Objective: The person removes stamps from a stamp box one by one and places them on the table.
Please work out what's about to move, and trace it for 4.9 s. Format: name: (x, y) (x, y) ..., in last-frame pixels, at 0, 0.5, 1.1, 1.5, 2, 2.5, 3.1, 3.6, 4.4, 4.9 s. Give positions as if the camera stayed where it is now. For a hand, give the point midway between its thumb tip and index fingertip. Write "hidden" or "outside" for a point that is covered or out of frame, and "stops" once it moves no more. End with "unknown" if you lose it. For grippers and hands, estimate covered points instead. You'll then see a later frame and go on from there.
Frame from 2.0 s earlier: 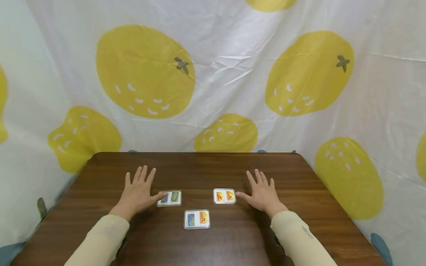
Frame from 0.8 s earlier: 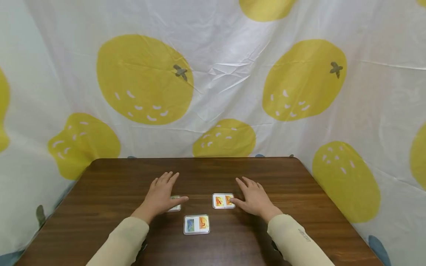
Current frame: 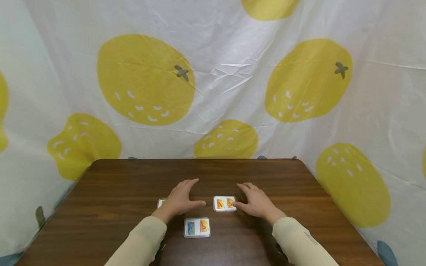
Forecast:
left hand: (204, 187) (211, 191) (215, 196) (217, 198) stops
right hand: (237, 189) (233, 192) (231, 195) (231, 198) stops

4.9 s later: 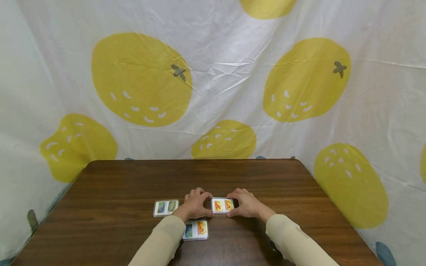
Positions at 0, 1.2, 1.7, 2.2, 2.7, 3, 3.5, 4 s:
clear plastic box lid: (223, 205) (223, 204) (224, 204) (224, 203) (228, 201) (230, 201) (235, 198) (244, 200)
right hand: (228, 202) (228, 201) (228, 202) (230, 201) (233, 199) (235, 198) (240, 196) (248, 197)

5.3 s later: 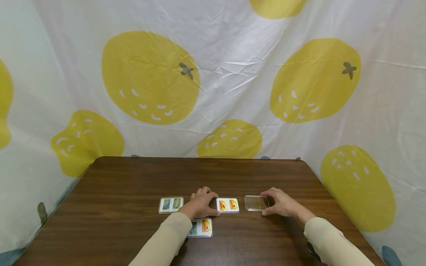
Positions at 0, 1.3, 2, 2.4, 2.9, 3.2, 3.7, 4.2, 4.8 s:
right hand: (260, 200) (260, 196) (244, 194) (240, 194) stops

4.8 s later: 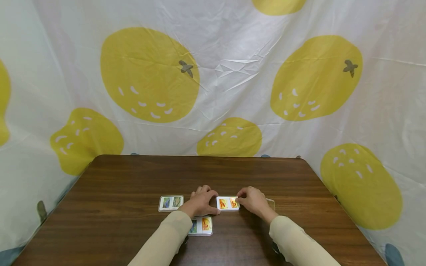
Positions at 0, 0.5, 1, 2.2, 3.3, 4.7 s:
orange and yellow stamp: (234, 202) (234, 201) (233, 202) (238, 205) (239, 220) (239, 221)
right hand: (238, 195) (237, 193) (238, 195) (242, 198) (243, 211) (243, 213)

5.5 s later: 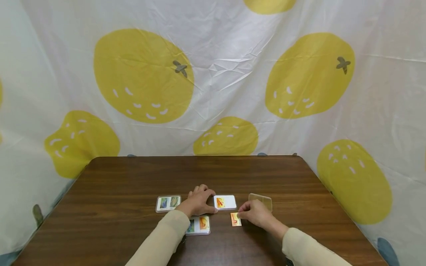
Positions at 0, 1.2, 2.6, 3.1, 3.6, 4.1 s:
right hand: (240, 210) (239, 208) (234, 195) (232, 193) (228, 193) (226, 194)

